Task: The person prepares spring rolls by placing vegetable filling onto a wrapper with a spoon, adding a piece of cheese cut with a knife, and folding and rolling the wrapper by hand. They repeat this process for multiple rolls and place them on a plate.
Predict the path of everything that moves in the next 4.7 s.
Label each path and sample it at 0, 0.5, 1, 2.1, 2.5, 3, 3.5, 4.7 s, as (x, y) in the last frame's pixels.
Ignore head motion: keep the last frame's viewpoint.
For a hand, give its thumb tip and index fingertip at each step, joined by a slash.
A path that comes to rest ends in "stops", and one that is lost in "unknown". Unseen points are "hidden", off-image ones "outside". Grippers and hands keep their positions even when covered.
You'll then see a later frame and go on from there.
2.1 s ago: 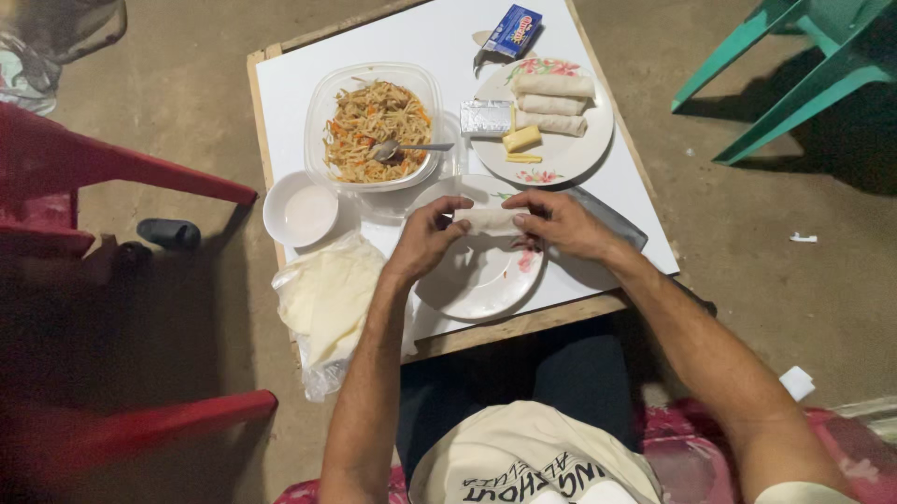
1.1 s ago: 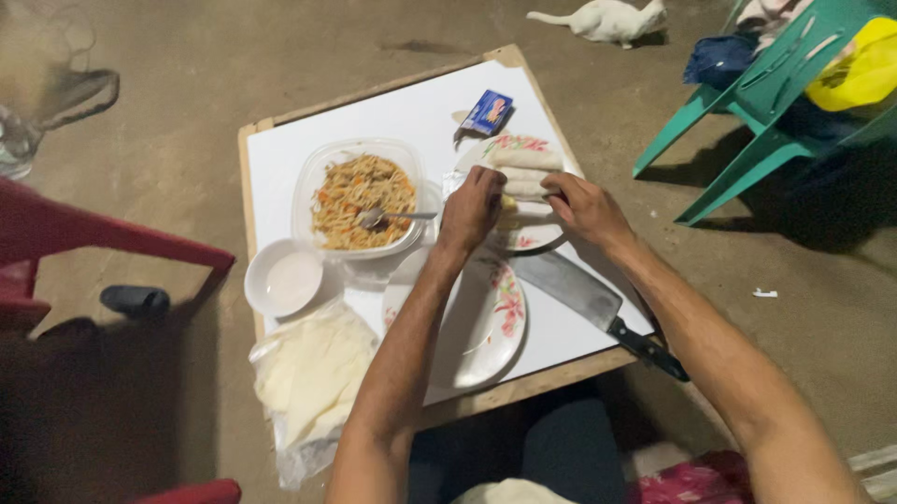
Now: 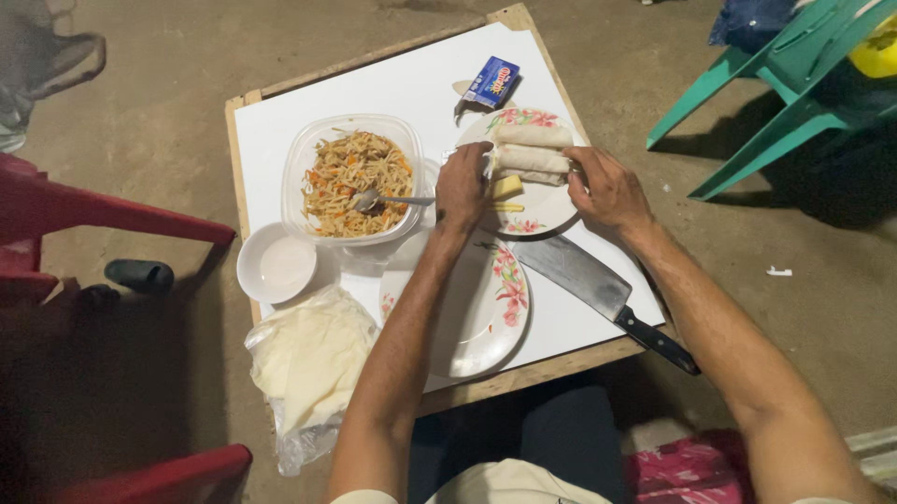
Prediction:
thin white spring roll wrapper: hidden hidden hidden (324, 336) (320, 332) (313, 314) (323, 309) (407, 319)
thin white spring roll wrapper: hidden hidden hidden hidden hidden (317, 309) (330, 301) (409, 312)
left hand: (486, 174)/(488, 144) (471, 230)/(467, 205) (370, 341)/(374, 326) (354, 366)/(322, 330) (343, 344)/(336, 342) (282, 333)/(292, 332) (262, 290)/(274, 282) (388, 294)/(400, 282)
right hand: (574, 178)/(572, 154) (566, 171)/(567, 152) (473, 299)/(471, 287) (358, 301)/(361, 274) (358, 288)/(368, 286) (364, 287)/(371, 280) (382, 287)/(374, 289) (435, 309)/(421, 283)

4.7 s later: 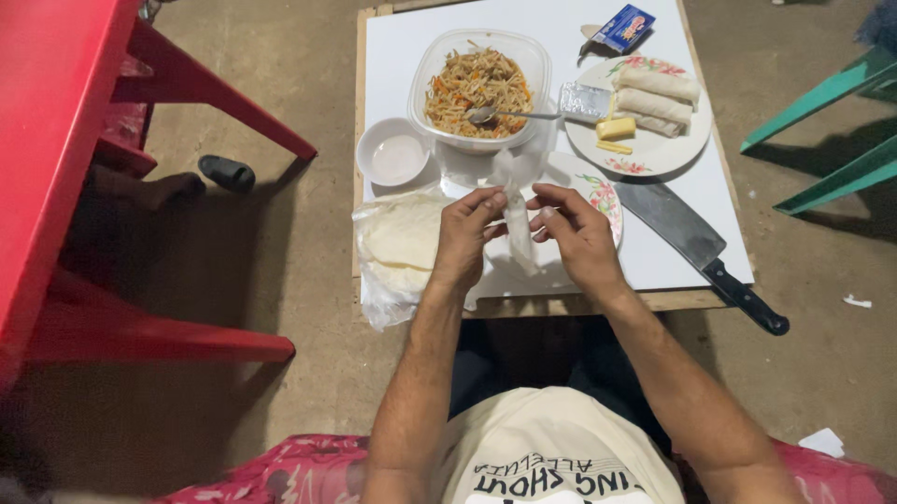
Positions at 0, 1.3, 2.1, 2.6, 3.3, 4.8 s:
thin white spring roll wrapper: (517, 217) (515, 222) (509, 204) (507, 203) (505, 202) (577, 174)
thin white spring roll wrapper: (514, 217) (510, 227) (503, 199) (498, 198) (498, 198) (454, 199)
left hand: (499, 197)/(508, 192) (522, 232)/(521, 212) (514, 213)/(515, 201) (504, 218)/(504, 207) (511, 196)/(511, 201) (397, 190)/(404, 193)
right hand: (546, 213)/(535, 189) (522, 235)/(526, 216) (531, 208)/(527, 195) (542, 207)/(538, 205) (522, 215)/(516, 207) (639, 162)/(621, 151)

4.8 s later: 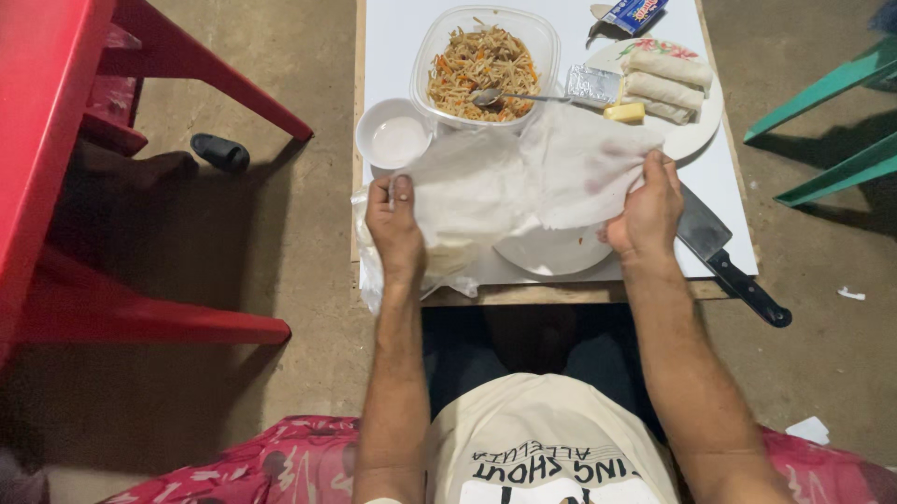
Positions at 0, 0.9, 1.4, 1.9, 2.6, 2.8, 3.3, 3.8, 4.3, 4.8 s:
thin white spring roll wrapper: (591, 165) (585, 189) (565, 204) (550, 203) (544, 204) (544, 202) stops
thin white spring roll wrapper: (465, 189) (423, 229) (410, 225) stops
metal spoon: (517, 97) (517, 97) (517, 97) (517, 97) (517, 97) (517, 97) (517, 97) (510, 98) (506, 77) (488, 88)
left hand: (404, 178)/(410, 181) (384, 205)/(374, 201) (537, 215)/(539, 191) (533, 223)/(525, 208) (530, 252)/(532, 242) (529, 253)/(532, 244) (534, 263)/(530, 255) (461, 125)/(441, 105) (464, 127)/(432, 105) (462, 127)/(432, 96)
right hand: (656, 154)/(637, 142) (628, 144)/(606, 131) (610, 152)/(584, 148) (591, 151)/(593, 154) (563, 165)/(564, 145) (579, 236)/(573, 222) (589, 262)/(579, 239) (523, 105)/(532, 101) (520, 100)/(513, 89) (505, 91)/(500, 87)

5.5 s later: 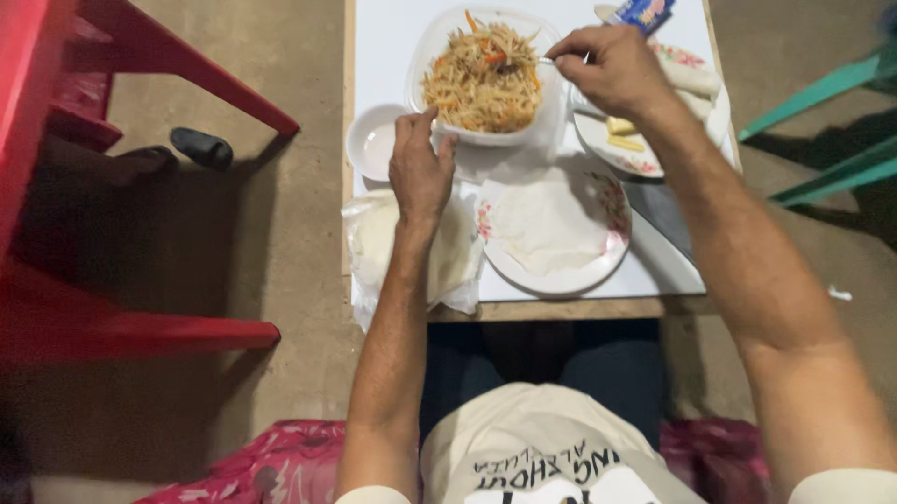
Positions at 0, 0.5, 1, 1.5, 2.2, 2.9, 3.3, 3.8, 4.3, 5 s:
metal spoon: (535, 60) (590, 226) (593, 220) (596, 215) (605, 213) (604, 223) (606, 224) (607, 225) (609, 213) (603, 222)
spoonful of vegetable filling: (491, 52) (561, 239) (570, 239) (571, 237) (579, 228) (586, 235) (586, 238) (587, 235) (581, 231) (580, 238)
left hand: (456, 139)/(433, 109) (499, 244)/(494, 223) (525, 246)/(526, 237) (527, 240)/(526, 233) (547, 243)/(525, 225) (570, 248)/(549, 240) (559, 262)/(551, 245) (567, 259)/(560, 245) (512, 231)/(508, 218) (532, 232)/(530, 217)
right hand: (564, 64)/(555, 56) (614, 223)/(598, 213) (614, 236)/(607, 219) (612, 234)/(611, 215) (620, 218)/(617, 209) (620, 228)/(619, 218) (622, 227)/(624, 217) (623, 229)/(625, 218) (629, 219)/(631, 208) (619, 228)/(621, 221)

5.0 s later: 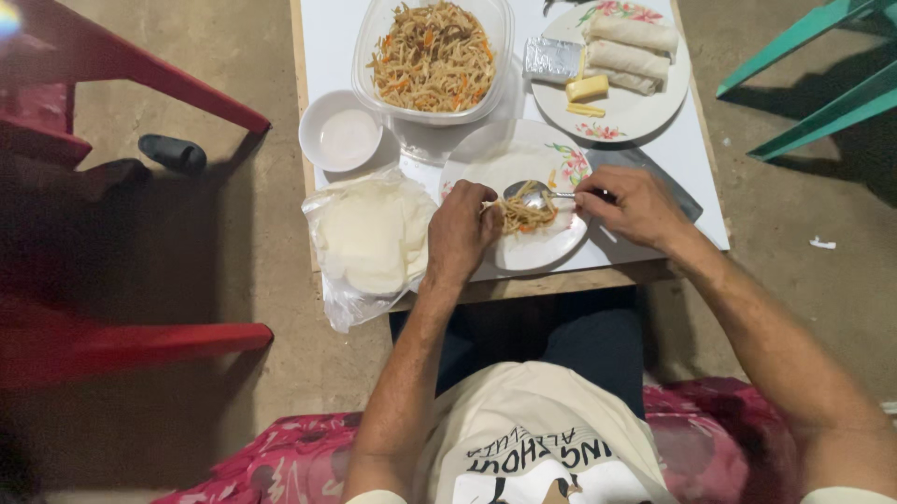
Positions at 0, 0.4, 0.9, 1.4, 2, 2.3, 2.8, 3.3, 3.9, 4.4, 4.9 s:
metal spoon: (561, 195) (574, 183) (615, 167) (603, 170) (597, 170) (594, 184) (560, 188) (568, 182) (577, 191) (584, 191) (573, 199)
left hand: (494, 213)/(490, 198) (487, 188)/(491, 177) (545, 181)/(572, 176) (547, 185)/(556, 184) (512, 182)/(519, 169) (504, 173)/(510, 168) (505, 183)/(510, 180) (492, 203)/(497, 181) (534, 245)/(523, 245) (474, 233)/(470, 224) (493, 231)/(490, 225)
right hand: (579, 199)/(581, 192) (606, 190)/(604, 185) (643, 177)/(645, 172) (632, 178)/(633, 176) (627, 184)/(628, 182) (612, 193)/(618, 189) (574, 201)/(581, 188) (594, 189)/(599, 179) (601, 199)/(607, 186) (616, 197)/(618, 186) (596, 200)/(599, 188)

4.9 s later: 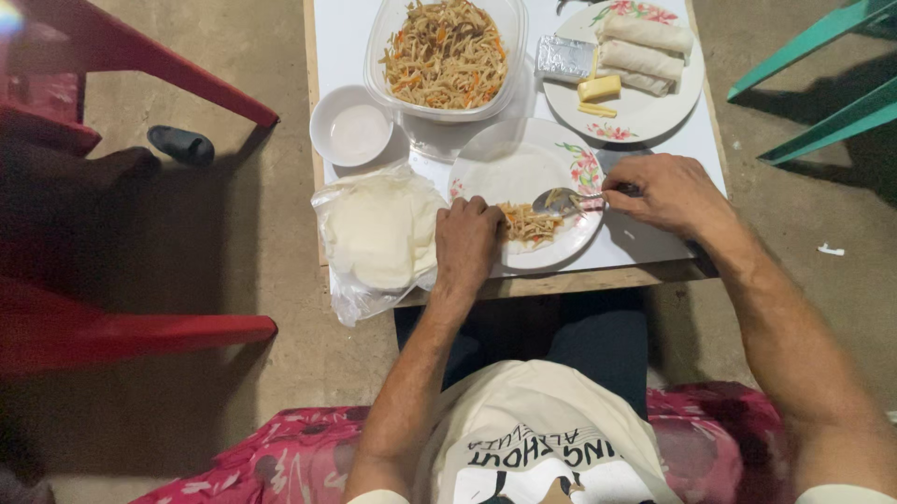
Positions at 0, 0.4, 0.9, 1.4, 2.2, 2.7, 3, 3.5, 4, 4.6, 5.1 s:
metal spoon: (582, 197) (576, 187) (552, 196) (550, 184) (489, 74) (501, 69) stops
thin yellow cheese strips: (597, 111) (597, 111) (597, 111) (597, 111) (597, 111) (597, 111) (597, 111) (597, 111) (575, 116) (559, 160) (531, 225)
left hand: (501, 227)/(498, 221) (472, 219)/(473, 208) (508, 227)/(503, 220) (471, 209)/(475, 193) (469, 213)/(471, 197) (478, 238)/(485, 226) (490, 212)/(495, 201) (476, 220)/(487, 195) (472, 222)/(483, 193) (492, 223)/(501, 210) (508, 223)/(520, 213)
right hand: (606, 199)/(608, 187) (605, 188)/(608, 178) (574, 194)/(575, 186) (578, 183)/(574, 182) (518, 65)/(510, 72) (591, 205)/(592, 193) (607, 169)/(607, 156) (592, 125)/(598, 112) (587, 128)/(587, 117) (572, 171)/(569, 157) (549, 232)/(547, 216)

